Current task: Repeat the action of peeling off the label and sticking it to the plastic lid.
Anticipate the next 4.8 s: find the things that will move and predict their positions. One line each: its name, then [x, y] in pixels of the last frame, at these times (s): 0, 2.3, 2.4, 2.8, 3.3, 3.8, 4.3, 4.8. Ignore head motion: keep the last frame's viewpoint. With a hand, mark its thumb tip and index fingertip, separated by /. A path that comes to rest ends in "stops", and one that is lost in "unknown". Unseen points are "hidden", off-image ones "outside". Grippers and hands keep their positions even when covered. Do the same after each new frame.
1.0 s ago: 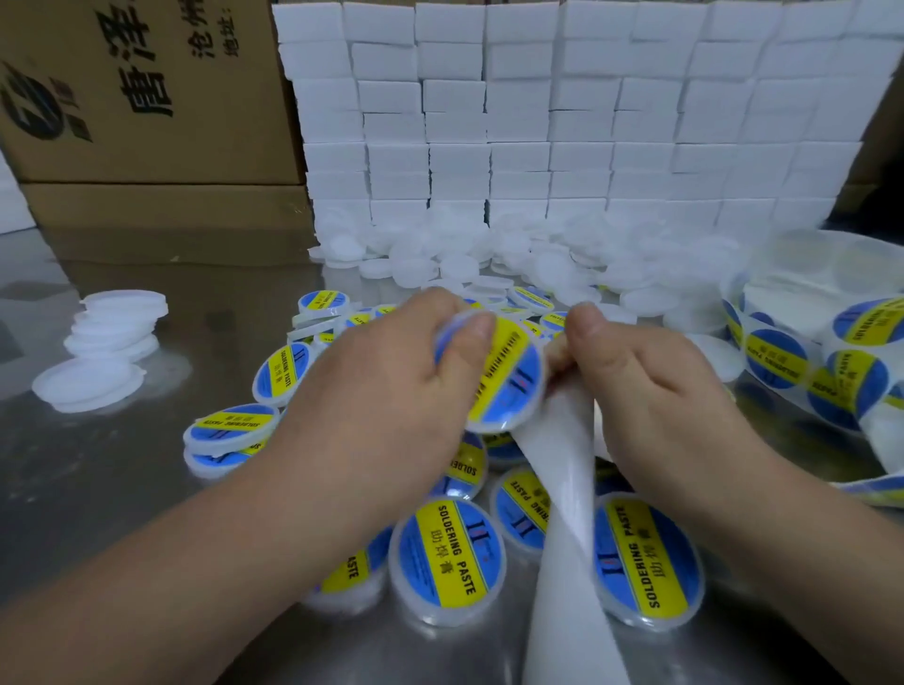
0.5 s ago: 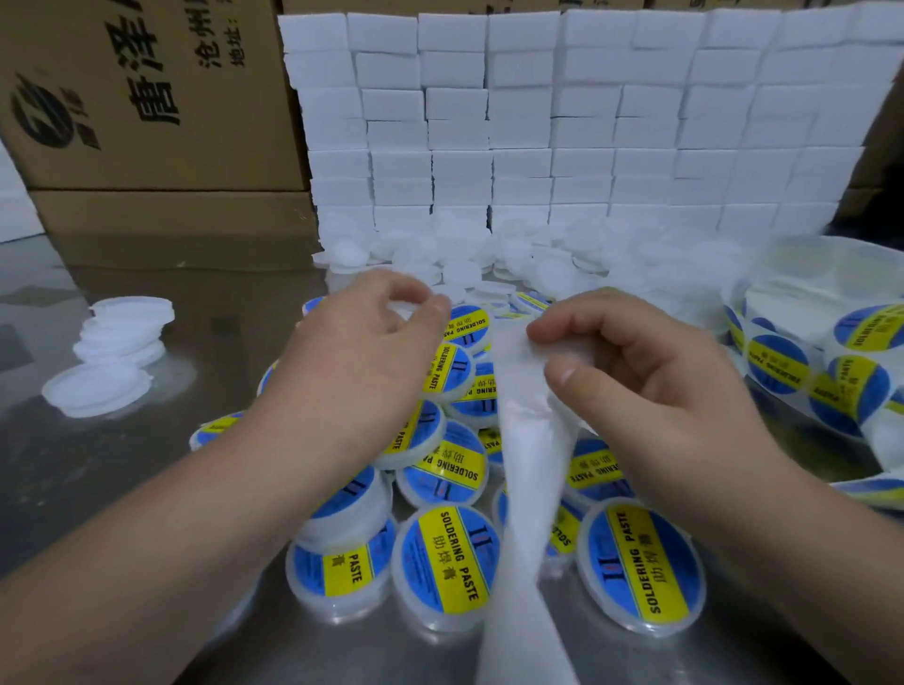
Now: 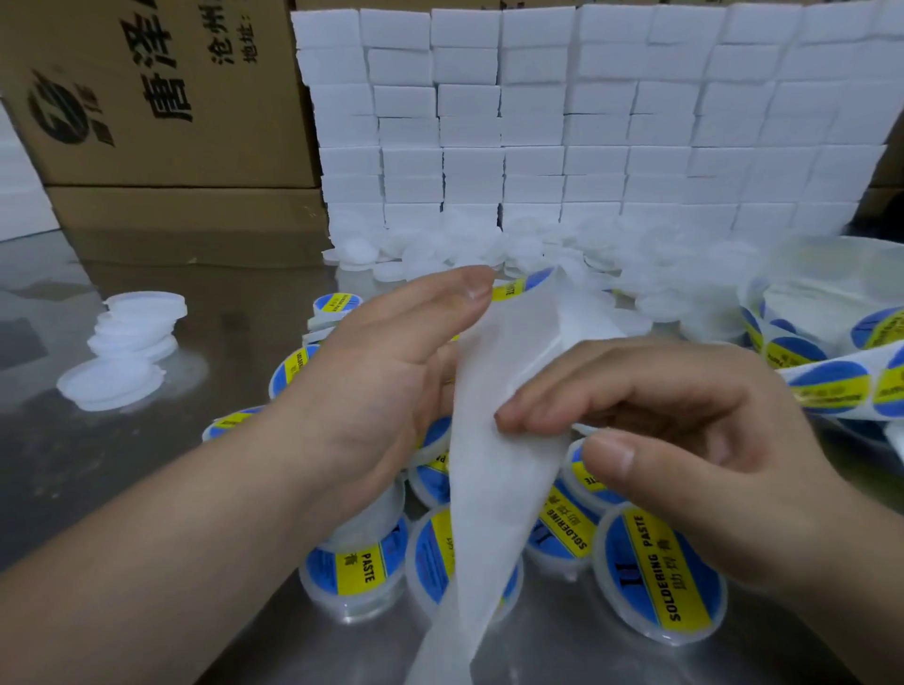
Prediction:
white backing strip of round labels: [508, 395] [596, 357] [596, 358] [592, 384] [590, 406] [571, 424] [577, 431] [546, 387]
round translucent plastic lid: hidden hidden hidden [467, 191] [501, 350] [464, 356] [471, 370] [458, 360]
round blue and yellow label: hidden [601, 273] [599, 273] [587, 290] [570, 299] [537, 338] [542, 341] [484, 280]
right hand: [571, 433]/[500, 399] [585, 330]/[567, 277] [583, 329]/[565, 279] [604, 329]/[559, 302] [558, 332]/[545, 320] [556, 345]/[545, 372] [561, 344]/[562, 391] [547, 347]/[540, 320]

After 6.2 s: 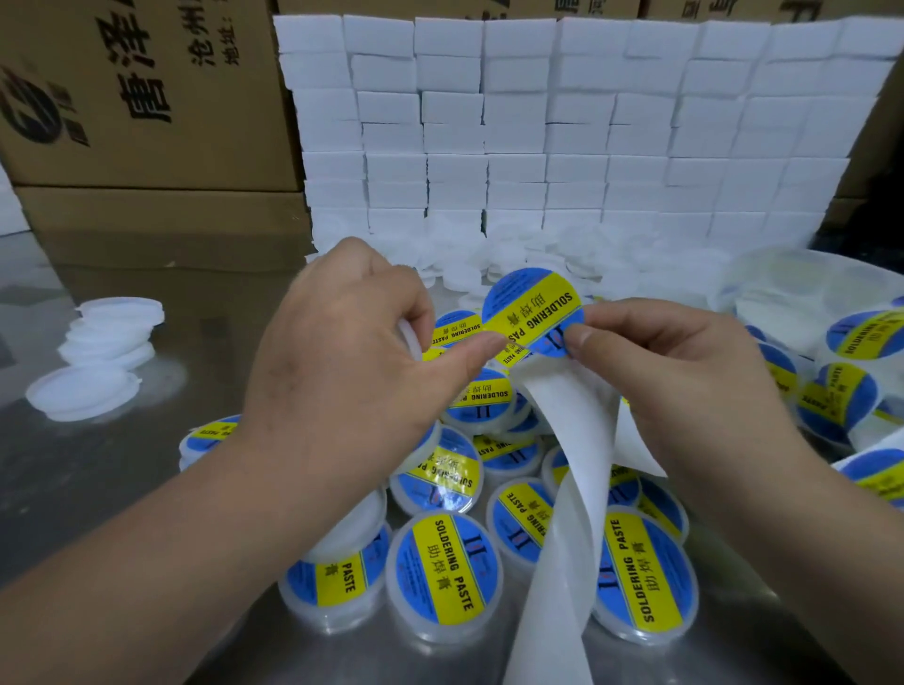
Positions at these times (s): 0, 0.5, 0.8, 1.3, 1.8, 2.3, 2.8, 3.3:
white backing strip of round labels: [576, 417] [589, 416] [563, 453] [560, 466] stops
round translucent plastic lid: [410, 339] [381, 280] [444, 323] [460, 340] [470, 350] [469, 357] [495, 364] [511, 359]
round blue and yellow label: [533, 314] [545, 302] [489, 351] [476, 357] [477, 356] [474, 361] [495, 364] [512, 357]
left hand: [514, 331]/[425, 348] [428, 255]/[409, 196] [435, 271]/[485, 253] [493, 337]/[509, 279] [522, 347]/[530, 288] [504, 339]/[540, 306] [538, 321]/[541, 308] [512, 343]/[512, 326]
right hand: [556, 325]/[542, 317] [560, 311]/[553, 318] [533, 380]/[504, 360] [518, 397]/[488, 375] [518, 396]/[485, 371] [515, 401]/[495, 368] [531, 354]/[499, 361] [553, 336]/[543, 379]

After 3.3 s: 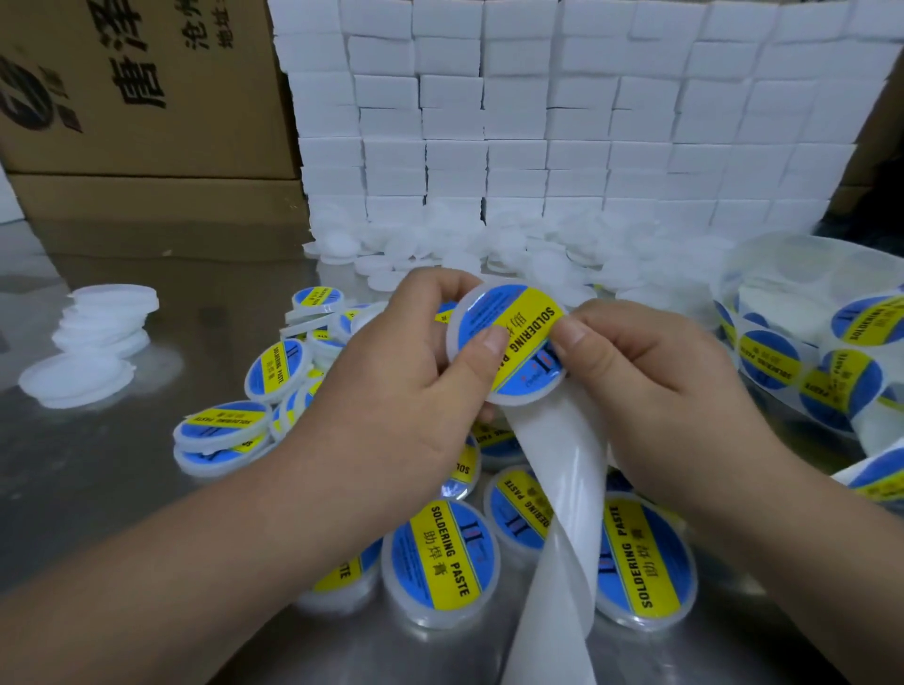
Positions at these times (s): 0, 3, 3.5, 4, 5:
white backing strip of round labels: [565, 452] hidden [570, 367] [556, 401] [543, 378]
round translucent plastic lid: hidden [471, 268] [409, 213] [392, 234] [353, 280]
round blue and yellow label: hidden hidden [582, 261] [542, 287] [446, 272]
left hand: [510, 326]/[509, 309] [487, 246]/[480, 253] [416, 139]/[447, 160] [547, 323]/[548, 277] [414, 236]/[419, 271]

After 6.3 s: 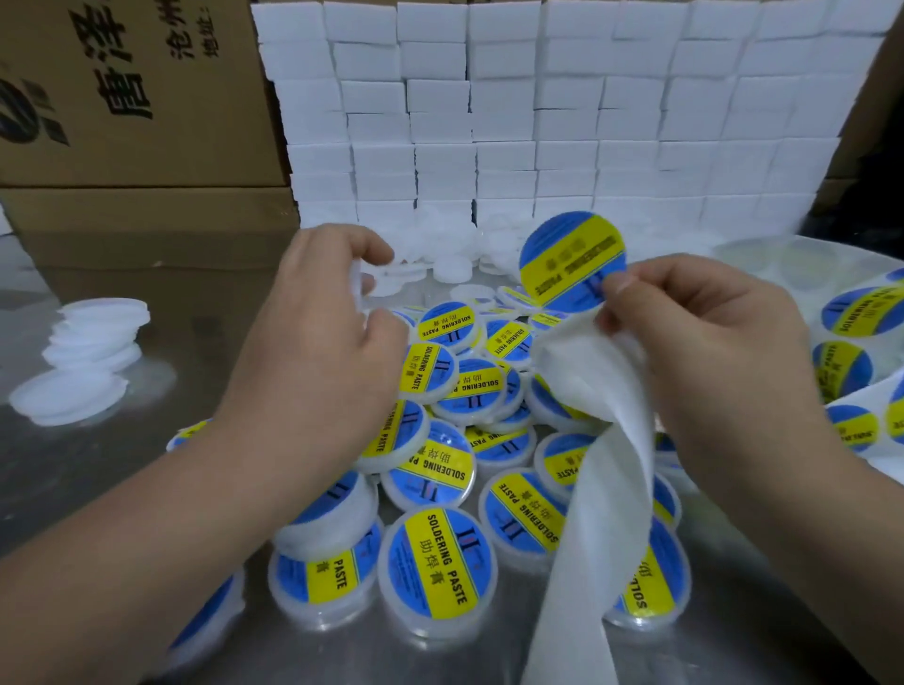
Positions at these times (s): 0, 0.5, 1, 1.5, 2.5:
white backing strip of round labels: [605, 388] [559, 458] [560, 462] [559, 465] [565, 461]
round translucent plastic lid: [359, 287] [419, 314] [444, 335] [448, 343] [508, 357]
round blue and yellow label: [572, 263] [466, 351] [456, 344] [454, 348] [509, 357]
left hand: [399, 294]/[413, 259] [409, 284]/[460, 247] [465, 323]/[485, 271] [477, 342]/[491, 282] [515, 340]/[486, 311]
right hand: [581, 271]/[581, 313] [501, 379]/[494, 398] [500, 392]/[461, 370] [478, 384]/[467, 374] [539, 322]/[540, 379]

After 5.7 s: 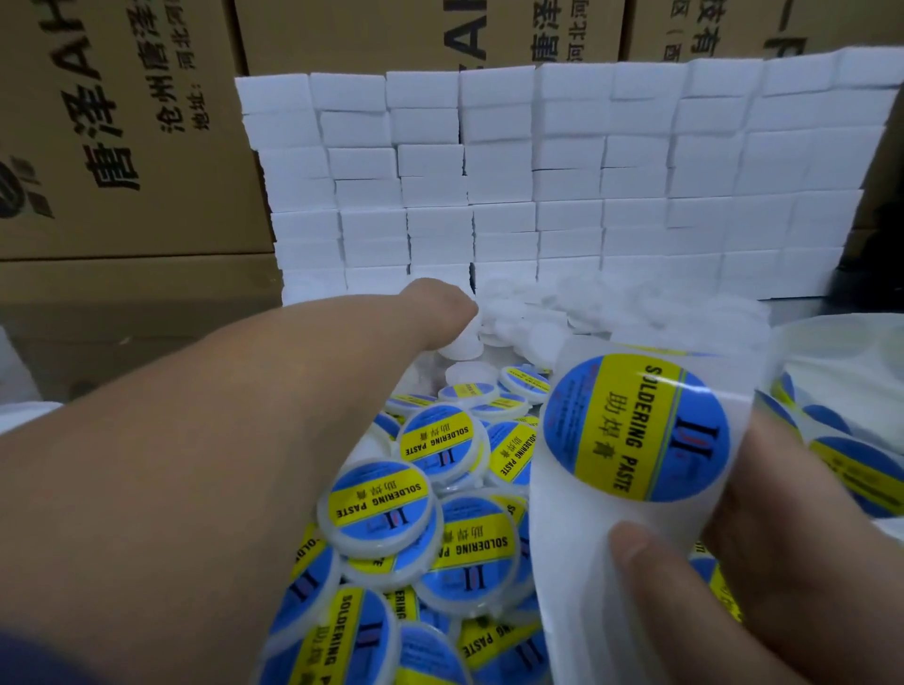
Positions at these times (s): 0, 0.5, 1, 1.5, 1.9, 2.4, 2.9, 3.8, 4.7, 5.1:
white backing strip of round labels: hidden hidden hidden [573, 605] [575, 642] outside [538, 596] outside outside outside
round translucent plastic lid: hidden hidden hidden [399, 352] [405, 611] [447, 625] [312, 527] [350, 536] [381, 437] [419, 513]
round blue and yellow label: hidden hidden hidden [620, 427] [557, 446] [521, 545] [420, 432] [537, 529] [481, 529] [448, 532]

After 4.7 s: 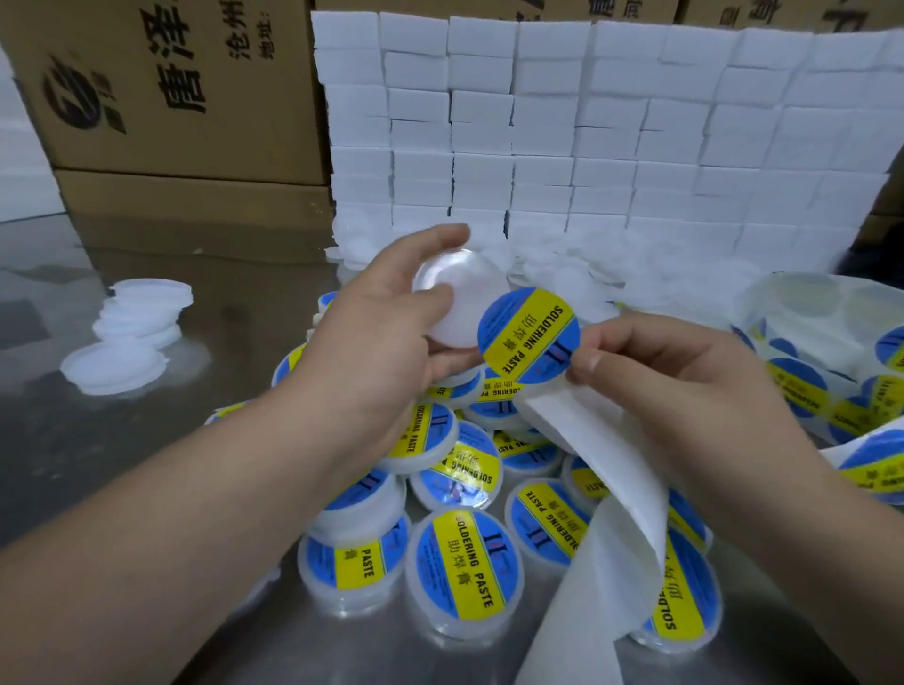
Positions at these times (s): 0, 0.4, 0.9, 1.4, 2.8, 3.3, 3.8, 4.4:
white backing strip of round labels: [600, 445] [595, 451] [596, 454] [593, 454] [602, 425] [521, 396] [527, 413] [501, 419]
round translucent plastic lid: [460, 297] [495, 319] [503, 322] [494, 315] [475, 326] hidden hidden hidden
round blue and yellow label: [528, 335] [513, 325] [508, 327] [497, 312] [474, 322] hidden hidden hidden
left hand: [450, 286]/[483, 223] [502, 290]/[540, 251] [516, 319]/[542, 255] [500, 300]/[543, 246] [474, 291]/[512, 280] [475, 279]/[463, 243] [512, 272]/[527, 263] [541, 329]/[551, 269]
right hand: [543, 356]/[556, 369] [566, 380]/[538, 362] [563, 383]/[527, 359] [557, 355]/[537, 330] [641, 290]/[571, 355] [577, 394]/[526, 314] [587, 412]/[521, 390] [634, 323]/[544, 350]

